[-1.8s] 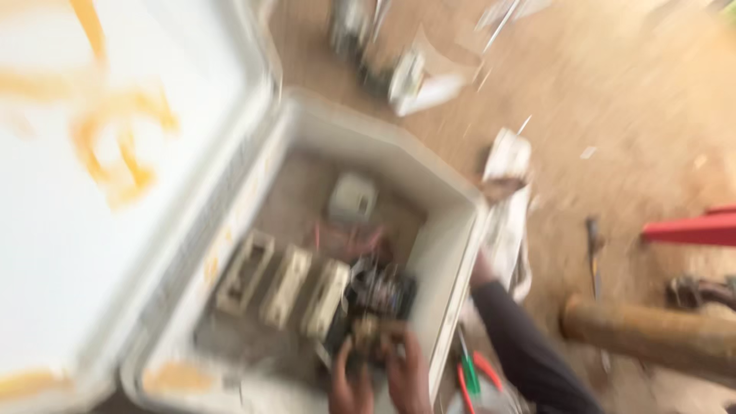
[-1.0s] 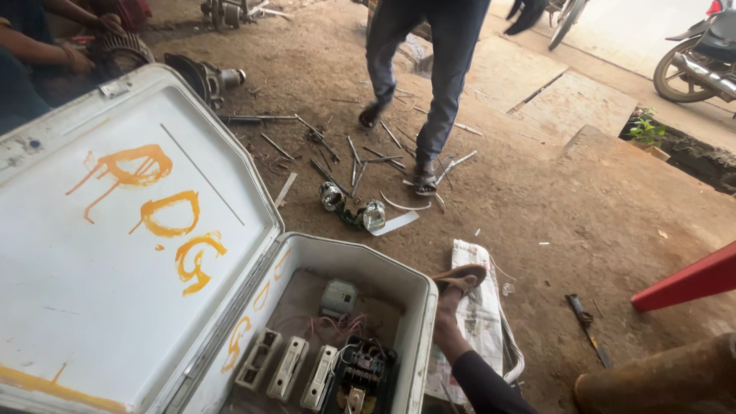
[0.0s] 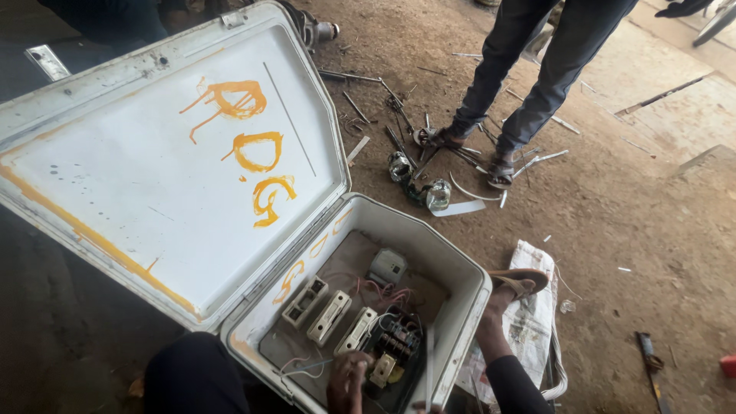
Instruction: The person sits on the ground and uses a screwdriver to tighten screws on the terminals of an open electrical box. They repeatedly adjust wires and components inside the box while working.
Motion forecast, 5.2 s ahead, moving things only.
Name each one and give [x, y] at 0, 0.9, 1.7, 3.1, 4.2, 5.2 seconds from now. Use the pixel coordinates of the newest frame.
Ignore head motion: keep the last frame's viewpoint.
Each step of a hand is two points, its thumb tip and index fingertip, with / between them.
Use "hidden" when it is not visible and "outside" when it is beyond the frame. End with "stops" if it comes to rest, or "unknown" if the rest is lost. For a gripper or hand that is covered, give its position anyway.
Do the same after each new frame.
green-handled screwdriver: [430, 368] hidden [461, 385] [399, 394] [393, 398] [385, 407]
left hand: [359, 360]/[368, 362] [375, 354]/[376, 353] [372, 349]/[370, 350] [375, 336]/[379, 330] [359, 344]/[367, 340] [353, 345]/[361, 338]
right hand: [527, 287]/[485, 271] [511, 284]/[486, 275] [484, 314]/[475, 308] outside/[404, 392] outside/[402, 402] outside/[387, 412]

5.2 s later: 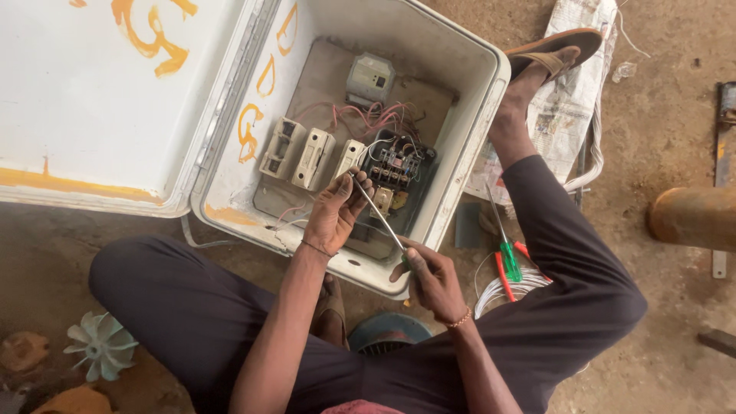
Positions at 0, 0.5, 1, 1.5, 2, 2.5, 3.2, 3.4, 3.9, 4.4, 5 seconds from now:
green-handled screwdriver: [393, 236] [397, 240] [404, 221] [396, 234] [410, 190] [381, 156] [342, 172] [339, 172] [337, 175] [333, 180] [338, 184]
left hand: [346, 183]/[356, 173] [350, 181]/[361, 176] [348, 161]/[362, 153] [326, 170]/[352, 160] [266, 229]/[276, 217] [172, 226]/[184, 212] [156, 240]/[171, 226] [151, 240]/[167, 227] [151, 241]/[169, 225] [144, 244]/[164, 228] [145, 246]/[165, 232]
right hand: [412, 251]/[398, 238] [416, 250]/[397, 241] [421, 229]/[402, 220] [420, 250]/[399, 240] [438, 210]/[430, 198] [391, 157]/[393, 151] [344, 173]/[360, 171] [342, 175]/[357, 172] [340, 178]/[354, 175] [341, 185]/[351, 183] [339, 192]/[355, 187]

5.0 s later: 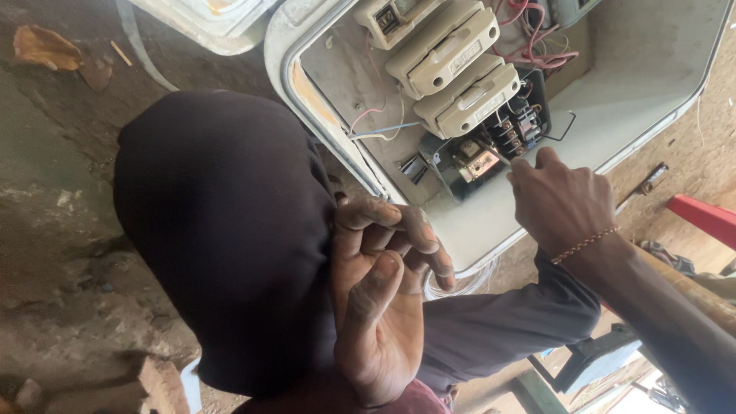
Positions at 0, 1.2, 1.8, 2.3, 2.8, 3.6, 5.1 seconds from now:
green-handled screwdriver: [501, 159] [499, 163] [502, 162] [503, 168] [508, 172] [517, 167] [515, 171]
left hand: [388, 263]/[397, 222] [385, 270]/[394, 222] [388, 270]/[394, 222] [483, 228]/[485, 204] [504, 174]/[520, 175] [506, 149]/[524, 146] [508, 150]/[526, 148]
right hand: [512, 180]/[522, 178] [502, 189]/[512, 176] [504, 180]/[514, 177] [510, 185]/[514, 181] [516, 196]/[524, 191] [523, 183]/[518, 181] [524, 183]/[515, 184]

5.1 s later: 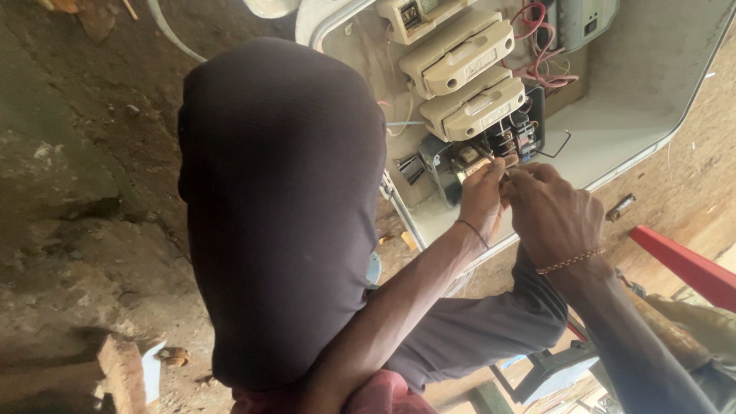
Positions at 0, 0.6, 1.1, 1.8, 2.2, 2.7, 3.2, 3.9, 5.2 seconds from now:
green-handled screwdriver: [508, 178] [507, 179] [506, 178] [519, 184] [516, 183] [520, 189] [529, 193] [556, 235] [463, 283]
left hand: [499, 160]/[516, 160] [500, 162]/[516, 161] [500, 162]/[515, 159] [498, 160]/[515, 159] [498, 159]/[513, 157] [494, 159]/[514, 158] [502, 163]/[521, 160] [459, 153]/[477, 171] [541, 309]/[538, 301]
right hand: [517, 190]/[507, 191] [515, 192]/[507, 190] [510, 189]/[507, 190] [508, 182]/[508, 186] [508, 182]/[508, 183] [519, 202]/[522, 185] [532, 206]/[526, 179] [559, 251]/[562, 223] [451, 296]/[471, 282]

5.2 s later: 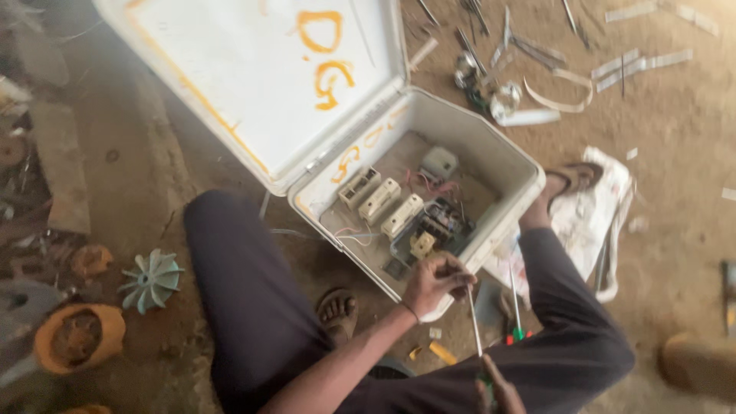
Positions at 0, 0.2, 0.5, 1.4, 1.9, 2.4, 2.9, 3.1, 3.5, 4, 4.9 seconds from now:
green-handled screwdriver: [480, 347] [492, 346] [491, 308] [442, 250] [441, 260] [439, 267] [436, 273] [431, 270] [424, 271] [420, 274] [416, 275]
small metal screw: hidden hidden hidden [412, 220] [416, 227] [417, 229] [419, 238] [415, 237] [413, 230] [409, 233] [407, 233]
left hand: [468, 273]/[467, 272] [463, 269]/[461, 270] [446, 251]/[448, 252] [409, 222]/[414, 216] [411, 230]/[418, 226] [412, 233]/[416, 230] [414, 239]/[418, 235] [412, 234]/[415, 231] [408, 231]/[412, 229] [405, 232]/[406, 231] [401, 229]/[405, 230]
right hand: [479, 370]/[486, 343] [500, 388]/[504, 358] [500, 332]/[499, 306] [450, 268]/[446, 246] [452, 283]/[447, 259] [445, 291]/[444, 265] [439, 292]/[442, 270] [434, 289]/[438, 267] [424, 292]/[429, 269] [420, 296]/[425, 273] [414, 294]/[424, 277]

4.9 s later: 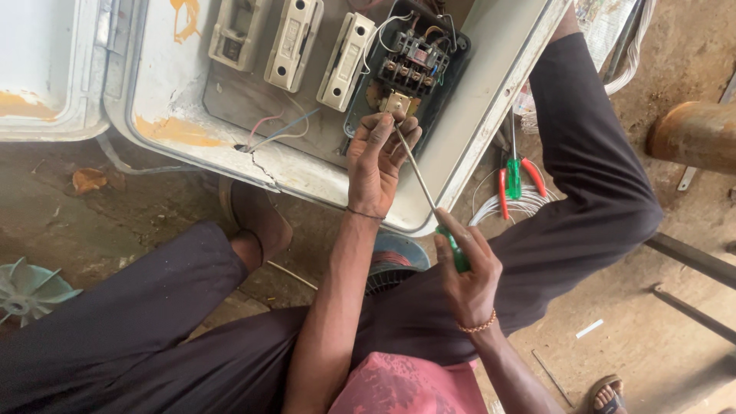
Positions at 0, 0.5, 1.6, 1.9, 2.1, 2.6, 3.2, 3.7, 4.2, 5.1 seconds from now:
green-handled screwdriver: [434, 206] [431, 206] [429, 210] [425, 206] [425, 206] [424, 204] [485, 163] [474, 135] [461, 132] [404, 105]
small metal screw: [396, 125] [394, 123] [399, 125] [394, 117] [397, 116] [393, 111] [438, 74] [419, 56] [398, 64] [348, 82]
left hand: [384, 123]/[388, 117] [384, 124]/[386, 114] [388, 125]/[391, 116] [386, 125]/[389, 112] [386, 129]/[389, 114] [371, 125]/[381, 111] [415, 138]/[366, 100] [410, 128]/[382, 100] [405, 128]/[384, 102] [407, 122]/[390, 100]
right hand: [438, 237]/[446, 208] [434, 236]/[443, 209] [431, 243]/[441, 215] [426, 239]/[436, 210] [425, 239]/[436, 210] [426, 238]/[437, 210] [496, 203]/[503, 170] [491, 174]/[495, 141] [477, 162]/[477, 127] [416, 120]/[411, 99]

